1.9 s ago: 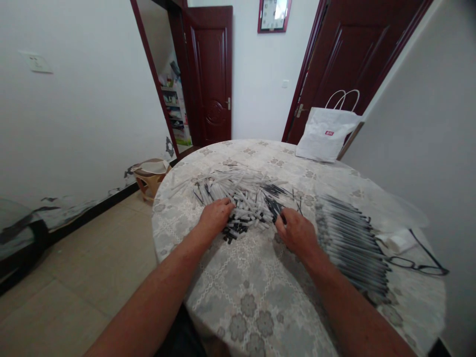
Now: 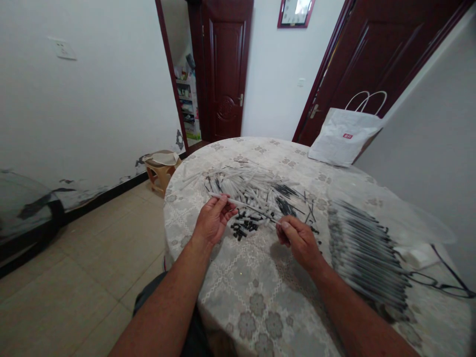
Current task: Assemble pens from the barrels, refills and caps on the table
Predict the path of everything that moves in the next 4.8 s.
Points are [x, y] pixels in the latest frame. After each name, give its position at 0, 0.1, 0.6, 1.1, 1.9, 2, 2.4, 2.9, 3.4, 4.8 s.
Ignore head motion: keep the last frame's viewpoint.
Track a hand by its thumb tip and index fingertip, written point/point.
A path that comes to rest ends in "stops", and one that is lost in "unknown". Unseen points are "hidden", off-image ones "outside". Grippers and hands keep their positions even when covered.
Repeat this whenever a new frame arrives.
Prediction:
translucent pen barrel: [237, 203] [242, 207] [252, 221] [227, 203] [229, 204] [230, 203] [240, 208] [239, 210] [240, 211] [242, 213]
left hand: [228, 196]/[227, 199] [231, 198]/[230, 200] [254, 220]/[255, 222] [225, 199]/[227, 203] [235, 203]/[231, 203] [236, 203]/[233, 203] [239, 206]/[235, 206] [250, 213]/[247, 211] [253, 217]/[249, 213] [253, 217]/[250, 217]
right hand: [283, 224]/[280, 235] [280, 226]/[277, 235] [268, 238]/[269, 244] [255, 237]/[251, 231] [243, 242]/[242, 241] [243, 241]/[243, 241] [263, 222]/[264, 218] [261, 223]/[261, 220] stops

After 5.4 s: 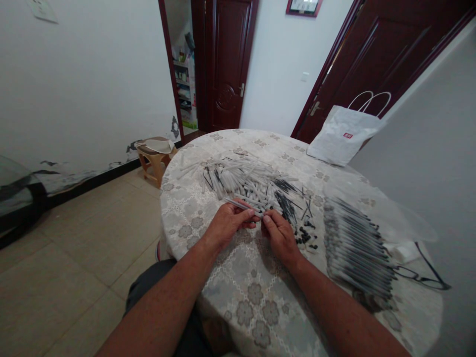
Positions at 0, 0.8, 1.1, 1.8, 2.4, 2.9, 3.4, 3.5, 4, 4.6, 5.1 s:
translucent pen barrel: [243, 206] [252, 205] [263, 202] [262, 202] [255, 205] [254, 206] [253, 205] [254, 206] [249, 214] stops
left hand: [257, 211]/[253, 212] [253, 212]/[251, 211] [250, 225]/[251, 224] [257, 230]/[259, 230] [236, 197]/[234, 193] [233, 194]/[233, 192] [244, 204]/[243, 201] [243, 202]/[242, 201] [229, 193]/[227, 190] [230, 193]/[229, 193] [234, 194]/[233, 196]
right hand: [266, 218]/[262, 227] [268, 218]/[265, 216] [277, 213]/[274, 210] [277, 214]/[273, 211] [271, 219]/[267, 217] [271, 220]/[267, 217] [267, 221]/[263, 219] [268, 221]/[265, 218] [264, 226]/[260, 224] [266, 224]/[262, 222] [265, 224]/[263, 219]

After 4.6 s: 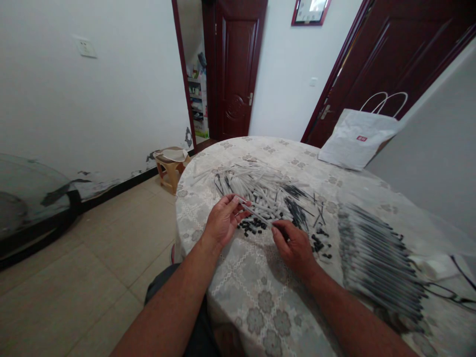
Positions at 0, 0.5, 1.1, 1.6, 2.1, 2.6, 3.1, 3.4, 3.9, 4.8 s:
translucent pen barrel: [260, 218] [260, 217] [262, 217] [269, 222] [371, 223] [367, 222] hidden hidden hidden hidden
clear pen cap: [242, 205] [243, 204] [247, 205] [259, 214] hidden hidden hidden hidden hidden hidden
left hand: [240, 198]/[238, 199] [243, 200]/[242, 201] [246, 203]/[246, 204] [264, 218]/[260, 213] [249, 203]/[245, 204] [247, 205]/[243, 205] [237, 202]/[237, 203] [236, 205]/[236, 202] [239, 204]/[241, 205] [242, 200]/[242, 206]
right hand: [275, 230]/[271, 227] [275, 229]/[272, 225] [273, 224]/[273, 230] [276, 232]/[276, 233] [382, 233]/[377, 231] [376, 226]/[370, 223] [370, 225]/[363, 221] [311, 219]/[306, 217] [273, 211]/[275, 212] [302, 221]/[306, 222]

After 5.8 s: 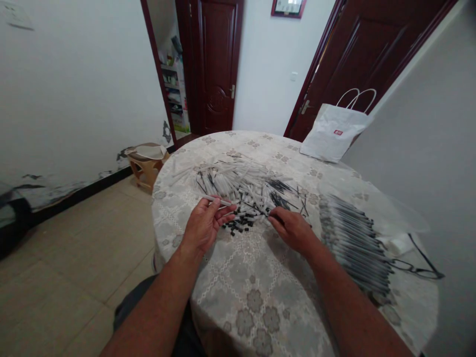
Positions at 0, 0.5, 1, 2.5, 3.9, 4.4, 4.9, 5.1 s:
translucent pen barrel: [220, 201] [220, 203] [219, 202] [211, 201] [231, 210] stops
left hand: [223, 200]/[219, 201] [222, 200]/[220, 202] [222, 201]/[220, 202] [218, 199]/[216, 202] [243, 214]/[240, 211] stops
right hand: [270, 219]/[269, 220] [265, 223]/[264, 224] [266, 222]/[264, 223] [249, 230]/[249, 231] [252, 223]/[254, 219] [256, 221]/[256, 218] [255, 222]/[254, 226] [257, 221]/[254, 226]

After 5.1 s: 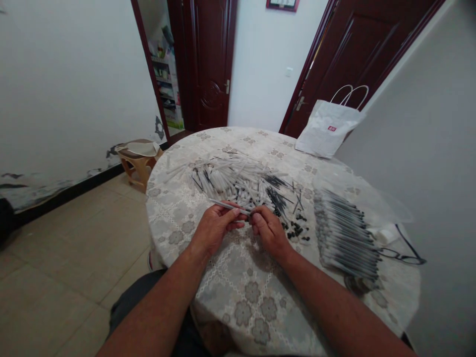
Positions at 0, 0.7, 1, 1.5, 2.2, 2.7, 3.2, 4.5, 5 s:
translucent pen barrel: [230, 206] [231, 209] [231, 208] [238, 207] [252, 199] [251, 199] [240, 207] [241, 206] [262, 211]
clear pen cap: hidden hidden hidden hidden hidden hidden [216, 197] [223, 198] [248, 207]
left hand: [241, 210]/[239, 208] [243, 212]/[240, 210] [244, 212]/[241, 211] [238, 208]/[237, 206] [230, 221]/[235, 217] [233, 213]/[239, 205] [215, 194]/[212, 193] [226, 195]/[224, 197] [240, 207]/[238, 204]
right hand: [254, 216]/[251, 221] [253, 216]/[252, 226] [254, 215]/[254, 228] [261, 208]/[259, 222] [266, 206]/[265, 205] [266, 207]/[264, 206] [257, 217]/[255, 215] [257, 211]/[260, 216] [270, 217]/[271, 216]

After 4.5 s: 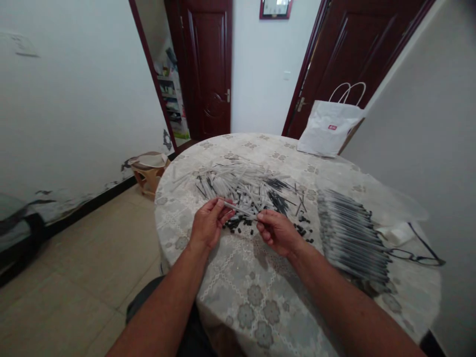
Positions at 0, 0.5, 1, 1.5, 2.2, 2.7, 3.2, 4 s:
translucent pen barrel: [242, 210] [263, 215] [347, 200] [341, 197] hidden hidden hidden hidden
clear pen cap: [225, 203] [249, 211] hidden hidden hidden hidden hidden hidden
left hand: [227, 200]/[227, 202] [241, 211]/[240, 208] [231, 203]/[230, 204] [232, 205]/[231, 205] [220, 211]/[222, 208] [198, 200]/[198, 194] [220, 208]/[227, 204] [223, 215]/[226, 212]
right hand: [258, 215]/[262, 219] [271, 220]/[272, 219] [358, 207]/[355, 206] [344, 200]/[340, 199] [291, 217]/[294, 220] [290, 213]/[292, 215] [284, 218]/[285, 218] [283, 218]/[283, 218]

